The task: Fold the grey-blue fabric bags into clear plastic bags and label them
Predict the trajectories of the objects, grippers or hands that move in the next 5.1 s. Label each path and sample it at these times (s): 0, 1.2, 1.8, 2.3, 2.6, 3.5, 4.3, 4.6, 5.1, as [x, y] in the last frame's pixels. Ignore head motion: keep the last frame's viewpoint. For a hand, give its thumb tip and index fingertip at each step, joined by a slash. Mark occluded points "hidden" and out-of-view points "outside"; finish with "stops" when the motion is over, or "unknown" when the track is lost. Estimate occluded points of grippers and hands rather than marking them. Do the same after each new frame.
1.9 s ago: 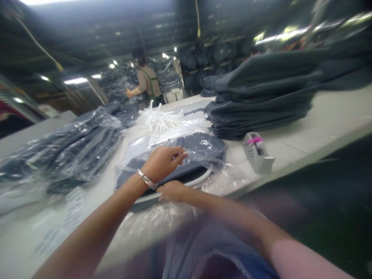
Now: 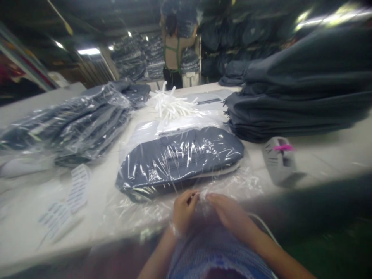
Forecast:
clear plastic bag with grey-blue fabric bag: [181, 167] [181, 165] [188, 164] [191, 162] [195, 161] [187, 168] [175, 161] stops
left hand: [198, 195]/[201, 194] [201, 201]/[204, 200] [201, 199]/[204, 196] [165, 198]/[169, 186] [146, 190]/[145, 178] [185, 219]/[191, 215] [172, 175]/[172, 174] [173, 168]/[171, 176] [172, 171]/[169, 177]
right hand: [214, 208]/[204, 201] [207, 168]/[206, 169] [211, 213]/[206, 215] [190, 176]/[185, 164] [191, 179]/[187, 165] [190, 184]/[184, 171] [191, 172]/[186, 170] [222, 188]/[220, 169] [274, 188]/[267, 182]

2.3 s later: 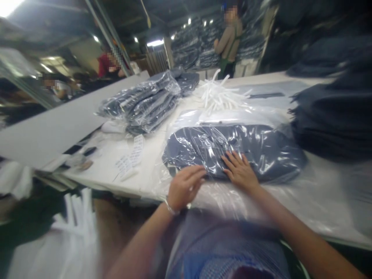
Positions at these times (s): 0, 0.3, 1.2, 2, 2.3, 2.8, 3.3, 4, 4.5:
clear plastic bag with grey-blue fabric bag: [232, 157] [234, 158] [224, 162] [213, 152] [213, 151] [211, 149] [212, 151] [212, 151] [216, 154]
left hand: [202, 182]/[207, 172] [181, 169]/[182, 159] [213, 208]/[218, 207] [208, 164]/[207, 164] [210, 158]/[205, 165] [208, 161]/[203, 165] [208, 169]/[206, 166] [207, 174]/[207, 169] [208, 170]/[205, 171]
right hand: [224, 171]/[222, 159] [225, 175]/[224, 160] [223, 179]/[219, 164] [228, 168]/[222, 164] [265, 197]/[267, 175] [351, 230]/[339, 216] [362, 248]/[357, 235] outside [285, 216]/[284, 200]

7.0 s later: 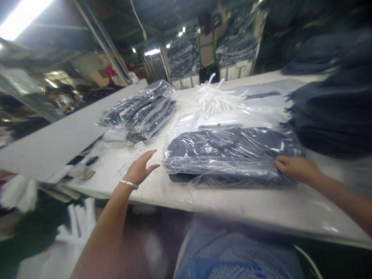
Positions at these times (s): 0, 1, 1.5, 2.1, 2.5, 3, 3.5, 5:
clear plastic bag with grey-blue fabric bag: hidden [225, 156] [224, 160] [227, 160] [222, 155] [224, 157] [220, 159] [232, 161]
left hand: [160, 162]/[157, 153] [191, 179]/[193, 179] [191, 199]/[193, 198] [193, 210]/[202, 206] unknown

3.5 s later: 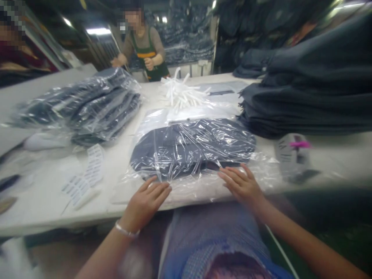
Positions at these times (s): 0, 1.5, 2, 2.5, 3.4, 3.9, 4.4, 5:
clear plastic bag with grey-blue fabric bag: [193, 152] [204, 152] [198, 155] [194, 153] [199, 153] [195, 149] [193, 151] [192, 148]
left hand: [163, 193]/[170, 189] [93, 217]/[99, 206] [192, 220]/[190, 195] [157, 204]/[170, 195] [155, 195]/[163, 191] [152, 183]/[155, 187] [151, 184]/[156, 178] [157, 156]/[151, 166]
right hand: [229, 181]/[219, 174] [258, 187]/[244, 184] [247, 184]/[238, 182] [252, 183]/[241, 179] [245, 183]/[241, 177] [246, 168]/[244, 170] [246, 165]/[236, 162] [232, 145]/[240, 153]

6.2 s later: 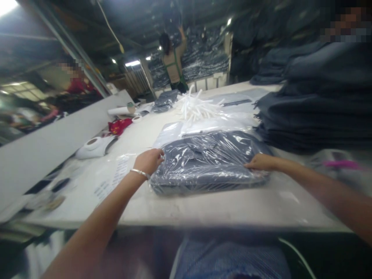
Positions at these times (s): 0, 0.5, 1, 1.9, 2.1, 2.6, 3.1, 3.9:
clear plastic bag with grey-blue fabric bag: [209, 161] [199, 164] [194, 163] [193, 162] [193, 162] [188, 160] stops
left hand: [166, 161]/[165, 159] [208, 182]/[205, 170] [207, 182]/[204, 170] stops
right hand: [243, 165]/[258, 171] [243, 165]/[256, 170] [296, 186]/[284, 169] [279, 156]/[279, 160] [282, 157]/[280, 155] [370, 191]/[362, 193] outside outside/[370, 228]

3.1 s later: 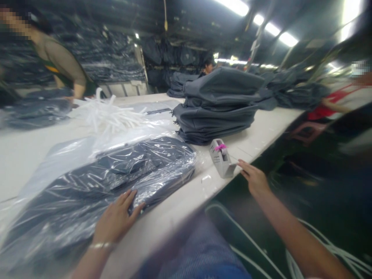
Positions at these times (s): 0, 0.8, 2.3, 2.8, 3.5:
clear plastic bag with grey-blue fabric bag: [110, 189] [113, 188] [122, 188] [144, 175] [146, 174]
left hand: [142, 204]/[135, 191] [142, 206]/[134, 191] [144, 205]/[137, 192] [128, 205]/[129, 192] [46, 240]/[46, 249]
right hand: [240, 163]/[239, 163] [239, 176]/[236, 177] [178, 139]/[181, 141] [157, 180]/[150, 168] [157, 179]/[150, 168]

